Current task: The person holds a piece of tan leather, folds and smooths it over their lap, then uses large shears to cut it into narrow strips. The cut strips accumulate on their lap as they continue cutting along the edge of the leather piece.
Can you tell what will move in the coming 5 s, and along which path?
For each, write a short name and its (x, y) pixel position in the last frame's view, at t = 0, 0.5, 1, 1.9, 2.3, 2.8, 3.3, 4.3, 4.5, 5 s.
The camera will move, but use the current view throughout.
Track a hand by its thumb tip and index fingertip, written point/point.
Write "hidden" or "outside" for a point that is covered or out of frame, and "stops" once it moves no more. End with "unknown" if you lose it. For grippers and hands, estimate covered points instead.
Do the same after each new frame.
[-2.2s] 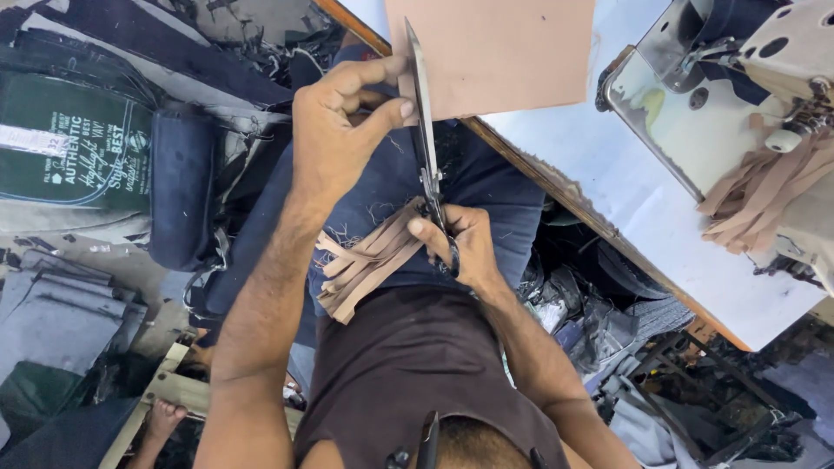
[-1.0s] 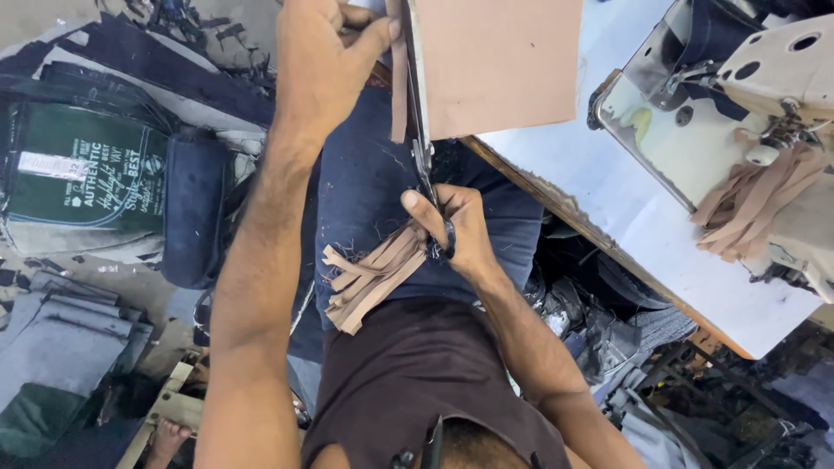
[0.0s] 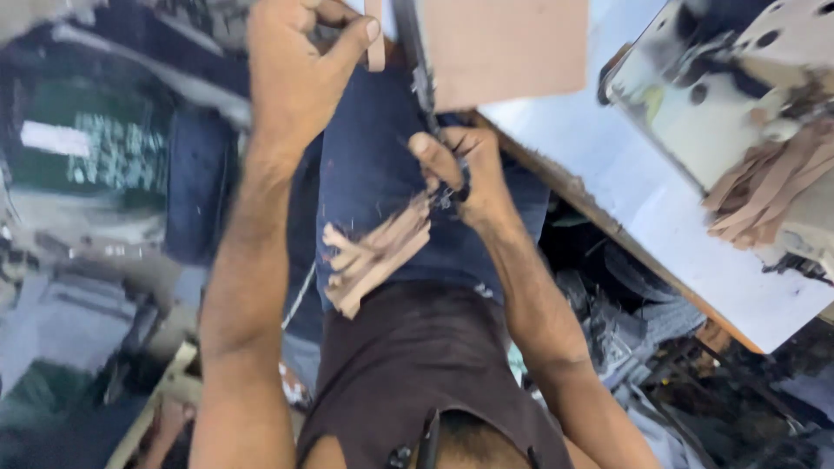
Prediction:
large metal shears: (424, 86) (474, 154) (487, 208) (443, 187) (439, 173) (439, 175) (432, 159) (431, 126) (426, 108) (422, 88)
tan leather sheet: (506, 50) (506, 50) (501, 76) (494, 71) (497, 71) (498, 69) (493, 62) (501, 47) stops
narrow tan leather strip: hidden hidden hidden hidden hidden hidden (412, 69) (407, 52) (404, 46) (400, 46)
left hand: (369, 22)/(357, 30) (389, 239)/(411, 221) (417, 90)/(402, 69) (417, 96)/(416, 66) (418, 92)/(418, 64) (416, 87)/(417, 56) (409, 58)/(403, 20) (401, 10)/outside (400, 12)/outside (396, 16)/outside
right hand: (416, 139)/(431, 174) (464, 214)/(471, 221) (474, 265)/(481, 269) (445, 250)/(443, 240) (425, 229)/(433, 228) (423, 216)/(430, 234) (423, 209)/(422, 215) (421, 176)/(429, 196) (413, 157)/(428, 187) (409, 138)/(428, 175)

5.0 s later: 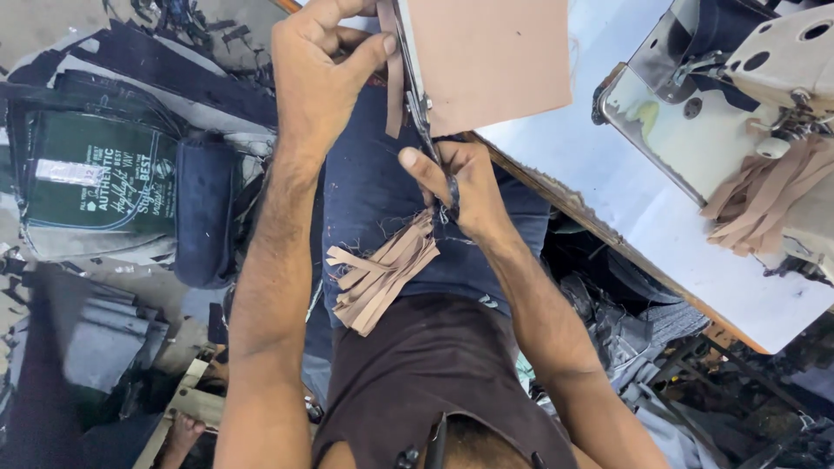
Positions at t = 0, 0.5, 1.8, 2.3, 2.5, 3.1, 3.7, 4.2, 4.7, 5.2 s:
large metal shears: (417, 107) (456, 151) (489, 226) (457, 208) (446, 190) (437, 179) (428, 166) (428, 169) (429, 148) (427, 141)
tan leather sheet: (490, 63) (498, 74) (483, 84) (479, 78) (480, 79) (477, 76) (469, 76) (472, 74) (474, 66) (469, 59)
narrow tan leather strip: (394, 68) (379, 150) hidden hidden hidden hidden hidden hidden hidden hidden
left hand: (389, 39)/(385, 2) (362, 185)/(374, 153) (416, 108)/(390, 75) (411, 110)/(412, 84) (415, 110)/(411, 87) (407, 105)/(405, 76) (395, 79)/(383, 43) (386, 56)/(380, 33) (391, 62)/(379, 15) (381, 37)/(371, 4)
right hand: (406, 156)/(426, 191) (448, 206)/(464, 229) (497, 286)/(492, 286) (466, 266)/(460, 259) (444, 250)/(447, 241) (423, 224)/(440, 244) (421, 213)/(422, 220) (415, 215)/(427, 233) (414, 196)/(432, 220) (421, 188)/(435, 207)

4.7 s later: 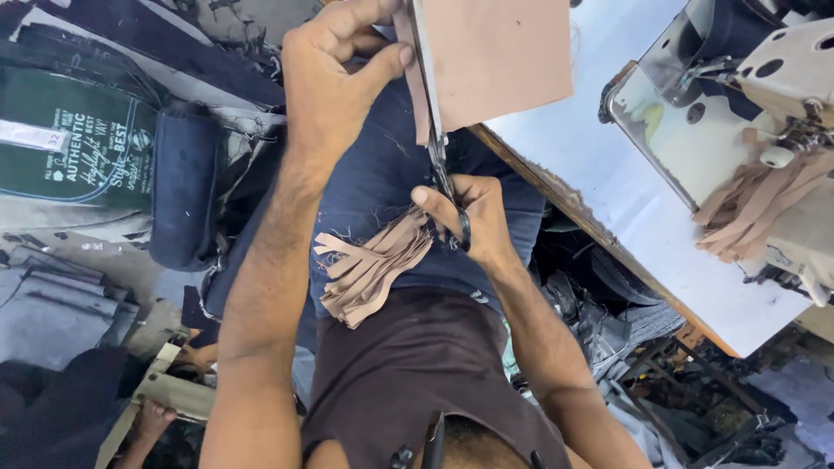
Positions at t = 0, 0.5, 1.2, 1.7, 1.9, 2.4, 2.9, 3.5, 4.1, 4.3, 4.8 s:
large metal shears: (437, 143) (436, 136) (433, 121) (440, 121) (474, 159) (511, 195) (504, 204) (503, 200) (477, 218) (464, 197) (447, 167)
narrow tan leather strip: (413, 76) (409, 65) (402, 56) (375, 30) (399, 191) (395, 243) hidden hidden hidden hidden hidden
left hand: (406, 50)/outside (398, 22)/outside (391, 24)/outside (379, 55)/(370, 1) (382, 213)/(394, 193) (394, 271)/(420, 253) (393, 276)/(415, 259) (435, 91)/(406, 53) (423, 81)/(419, 48) (425, 85)/(420, 56) (422, 79)/(418, 53)
right hand: (419, 192)/(436, 217) (428, 184)/(440, 205) (423, 171)/(448, 200) (434, 175)/(458, 203) (468, 217)/(484, 234) (498, 248)/(500, 257) (493, 254)/(496, 263) (492, 253)/(497, 265) (495, 282)/(479, 276) (477, 257)/(470, 252) (443, 225)/(449, 222)

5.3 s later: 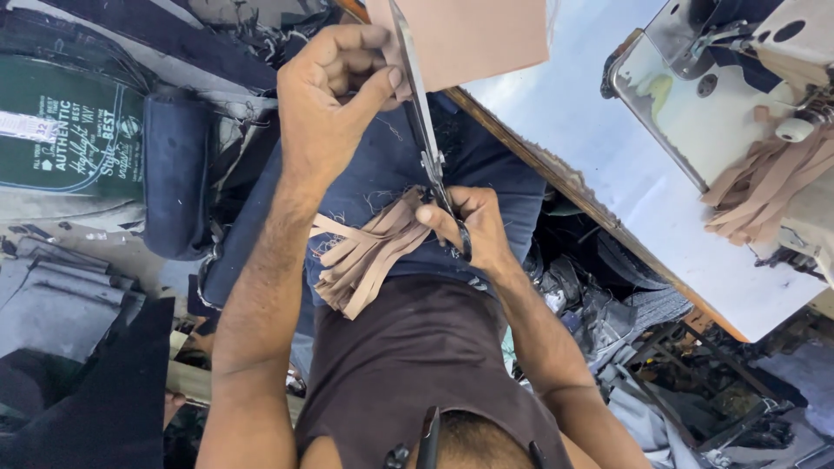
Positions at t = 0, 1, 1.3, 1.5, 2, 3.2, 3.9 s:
large metal shears: (431, 162) (419, 137) (417, 129) (413, 110) (411, 114) (486, 144) (499, 175)
tan leather sheet: (464, 40) (457, 30) (457, 24) (462, 23) (459, 24) (461, 48) (461, 48)
narrow tan leather strip: hidden (380, 47) (378, 38) (379, 37) (373, 38) (364, 311) hidden
left hand: (393, 71)/(383, 36) (374, 30)/(365, 0) outside outside outside (391, 294)/(410, 276) (383, 292)/(395, 264)
right hand: (422, 211)/(440, 228) (408, 186)/(425, 211) (413, 184)/(422, 202) (406, 162)/(424, 187) (404, 164)/(426, 196) (475, 204)/(486, 218) (488, 229)/(490, 236)

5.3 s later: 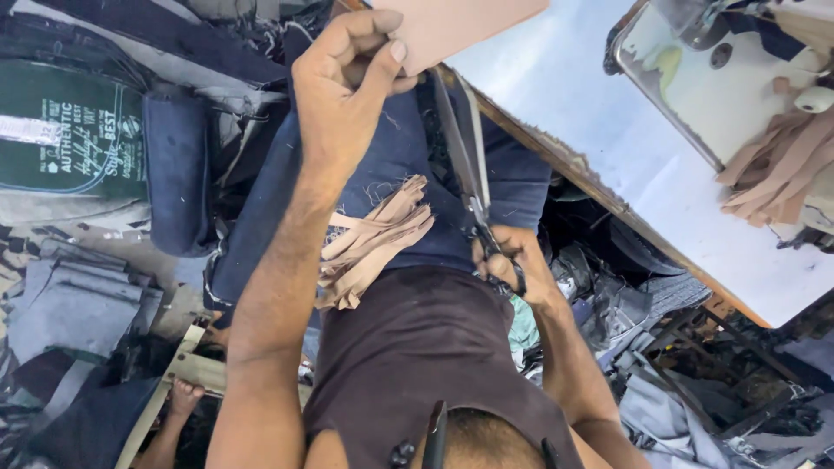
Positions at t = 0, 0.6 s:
large metal shears: (476, 201) (441, 145)
right hand: (495, 264)/(480, 261) (440, 209)/(445, 206)

